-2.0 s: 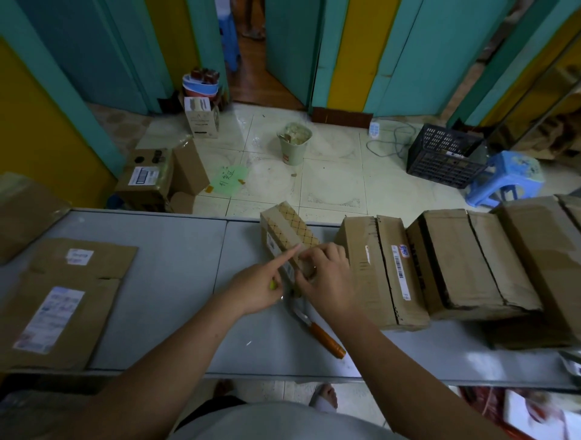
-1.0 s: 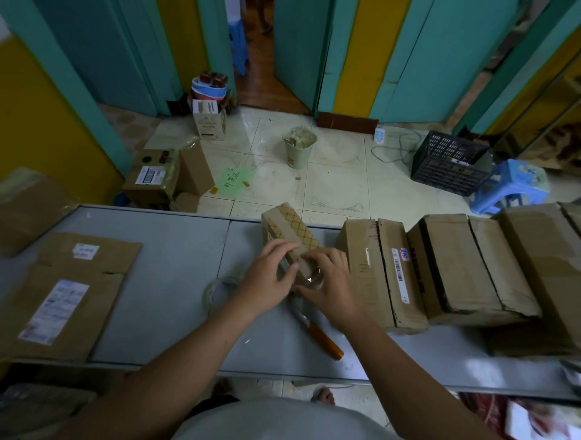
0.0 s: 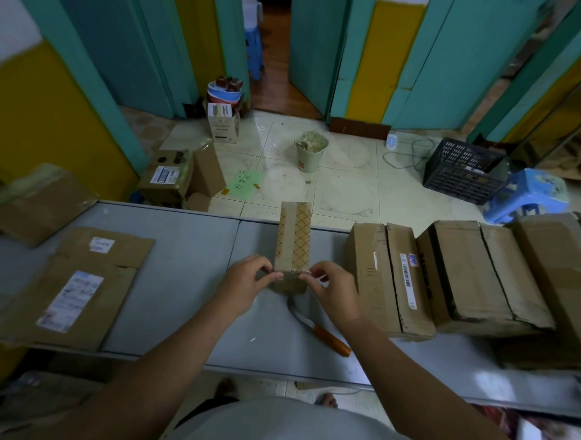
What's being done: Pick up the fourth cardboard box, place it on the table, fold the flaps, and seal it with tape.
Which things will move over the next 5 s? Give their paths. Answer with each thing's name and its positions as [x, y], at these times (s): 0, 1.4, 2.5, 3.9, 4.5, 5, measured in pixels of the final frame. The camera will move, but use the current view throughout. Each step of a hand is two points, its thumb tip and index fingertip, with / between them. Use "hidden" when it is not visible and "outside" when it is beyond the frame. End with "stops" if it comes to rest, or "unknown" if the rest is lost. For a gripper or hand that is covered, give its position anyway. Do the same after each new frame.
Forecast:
small lattice-patterned cardboard box: [293, 245] [295, 245] [285, 241] [395, 256] [399, 263] [394, 259]
left hand: [281, 275]/[271, 273] [280, 275]/[274, 274] [299, 246]/[274, 234] [374, 267]/[362, 235] [382, 281]/[370, 248] [350, 257]/[345, 226]
right hand: [302, 279]/[307, 272] [309, 279]/[306, 264] [285, 294]/[279, 259] [415, 265]/[423, 265] [426, 276]/[421, 264] [384, 263]/[393, 237]

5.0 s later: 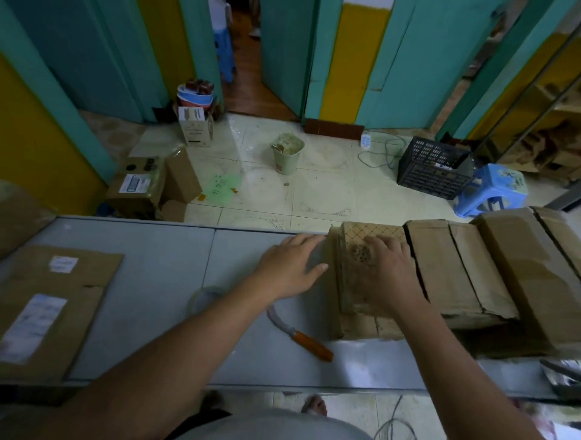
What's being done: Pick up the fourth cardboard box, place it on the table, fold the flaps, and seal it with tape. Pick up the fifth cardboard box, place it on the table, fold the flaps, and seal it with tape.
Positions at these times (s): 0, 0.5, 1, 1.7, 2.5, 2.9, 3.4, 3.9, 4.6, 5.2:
plain cardboard box with white shipping labels: [47, 310] [47, 310] [67, 313] [52, 299] [275, 228] [276, 250] [270, 260] [266, 259] [262, 251] [267, 237]
left hand: [327, 263]/[321, 231] [109, 279]/[96, 260] [5, 384]/[4, 394] outside [237, 225]/[232, 218] [247, 255]/[230, 223] [235, 252]/[229, 217] [223, 234]/[238, 230] [227, 238]/[227, 230] [238, 264]/[224, 225]
right hand: [360, 267]/[368, 240] [140, 254]/[145, 224] [57, 284]/[81, 254] [42, 246]/[61, 246] [319, 230]/[330, 199] [324, 247]/[306, 241] [300, 253]/[319, 221] [302, 233]/[294, 232] [289, 242]/[297, 225] [291, 266]/[294, 240]

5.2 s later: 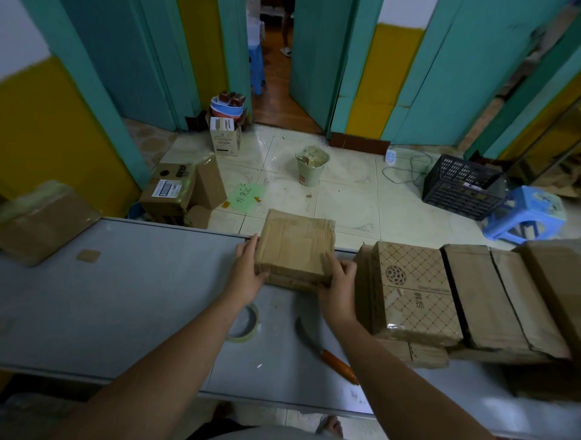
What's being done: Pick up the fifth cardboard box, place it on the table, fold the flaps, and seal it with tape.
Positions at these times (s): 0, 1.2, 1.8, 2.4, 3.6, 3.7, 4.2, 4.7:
plain cardboard box with white shipping labels: [295, 250] [298, 258] [302, 261] [307, 271] [301, 280] stops
left hand: [268, 276]/[256, 236] [281, 288]/[266, 250] [289, 277]/[263, 253] [280, 296]/[273, 266] [270, 259]/[284, 257] [270, 250]/[283, 258] [277, 265]/[284, 258] [269, 266]/[268, 246]
right hand: [321, 282]/[325, 256] [302, 299]/[331, 261] [321, 292]/[319, 293] [335, 301]/[333, 293] [342, 275]/[326, 267] [332, 273]/[327, 264] [328, 282]/[329, 271] [320, 274]/[325, 262]

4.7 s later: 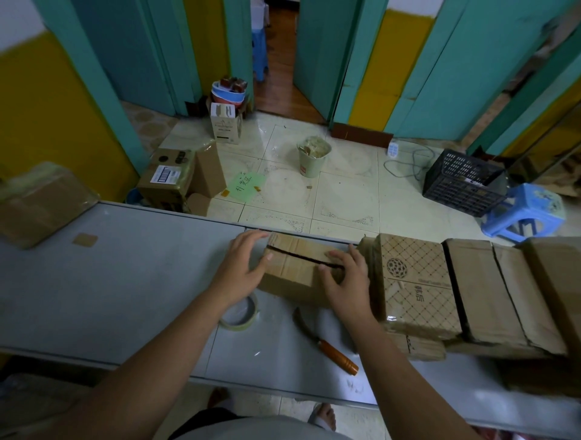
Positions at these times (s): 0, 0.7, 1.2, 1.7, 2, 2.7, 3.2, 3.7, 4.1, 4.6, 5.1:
yellow-green roll of clear tape: [240, 311] [224, 288] [254, 249] [296, 265] [293, 268] [274, 266] [233, 252] [214, 249] [218, 246] [221, 240] [221, 254]
left hand: [270, 256]/[269, 236] [231, 303]/[232, 302] [265, 268]/[267, 259] [297, 262]/[292, 275] [304, 266]/[282, 283] [277, 249]/[257, 273] [252, 231]/[218, 245] [249, 243]/[220, 233] [251, 243]/[221, 233] [253, 235]/[234, 230] [254, 248]/[246, 257]
right hand: [321, 265]/[327, 253] [291, 254]/[290, 241] [285, 248]/[281, 242] [324, 244]/[319, 247] [344, 250]/[337, 253] [356, 240]/[353, 246] [357, 251]/[350, 259] [357, 260]/[351, 266] [351, 261]/[344, 270] [351, 265]/[345, 270] [361, 264]/[349, 272]

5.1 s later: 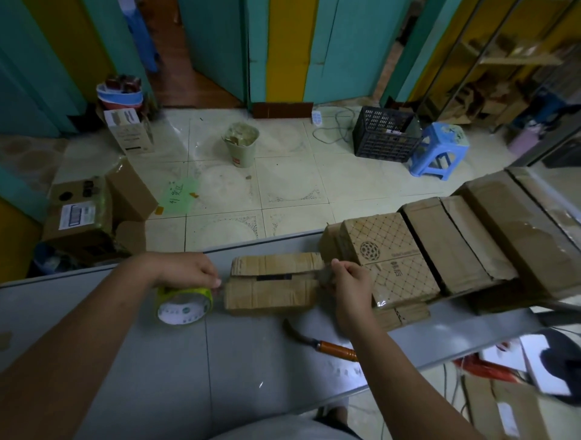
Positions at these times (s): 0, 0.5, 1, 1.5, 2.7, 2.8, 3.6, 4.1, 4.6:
plain cardboard box with white shipping labels: [273, 282] [273, 282] [272, 282] [253, 285] stops
yellow-green roll of clear tape: [184, 304] [190, 300] [190, 296] [164, 310] [178, 303] [178, 302] [168, 290] [172, 288] [182, 290]
left hand: [221, 281]/[215, 294] [222, 276]/[233, 278] [220, 271]/[230, 270] [197, 281]/[208, 276] [208, 273]/[216, 269] [207, 273]/[215, 269] [208, 275]/[214, 272] [207, 270]/[214, 272] [209, 274]/[211, 277]
right hand: [336, 260]/[327, 271] [339, 261]/[333, 271] [336, 263]/[327, 270] [316, 264]/[309, 272] [320, 265]/[311, 271] [318, 267]/[314, 270] [316, 278]/[312, 286] [312, 283]/[307, 290] [296, 281]/[294, 292]

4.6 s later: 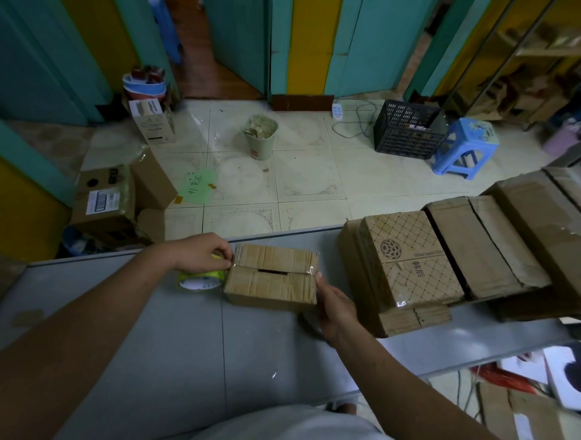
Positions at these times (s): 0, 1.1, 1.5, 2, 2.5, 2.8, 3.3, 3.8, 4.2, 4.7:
plain cardboard box with white shipping labels: [272, 276] [275, 278] [290, 270] [293, 270] stops
yellow-green roll of clear tape: [202, 278] [206, 302] [257, 328] [255, 325] [246, 346] [247, 336] [253, 334] [254, 337] [242, 348] [240, 356]
curved knife with orange handle: [313, 331] [313, 331] [313, 331] [313, 331] [313, 331] [313, 331] [313, 331] [331, 341] [333, 354] [281, 316]
left hand: [228, 264]/[229, 267] [229, 278]/[231, 284] [262, 295]/[263, 304] [255, 310]/[251, 331] [260, 309]/[234, 329] [260, 304]/[236, 331] [263, 304]/[246, 321] [262, 309]/[243, 277] [260, 316]/[250, 274] [257, 316]/[251, 272]
right hand: [313, 276]/[310, 287] [321, 264]/[312, 268] [298, 250]/[318, 225] [262, 280]/[268, 240] [260, 280]/[268, 239] [260, 280]/[268, 240] [313, 285]/[311, 272] [337, 352]/[336, 325] [337, 365]/[328, 356] [284, 323]/[286, 327]

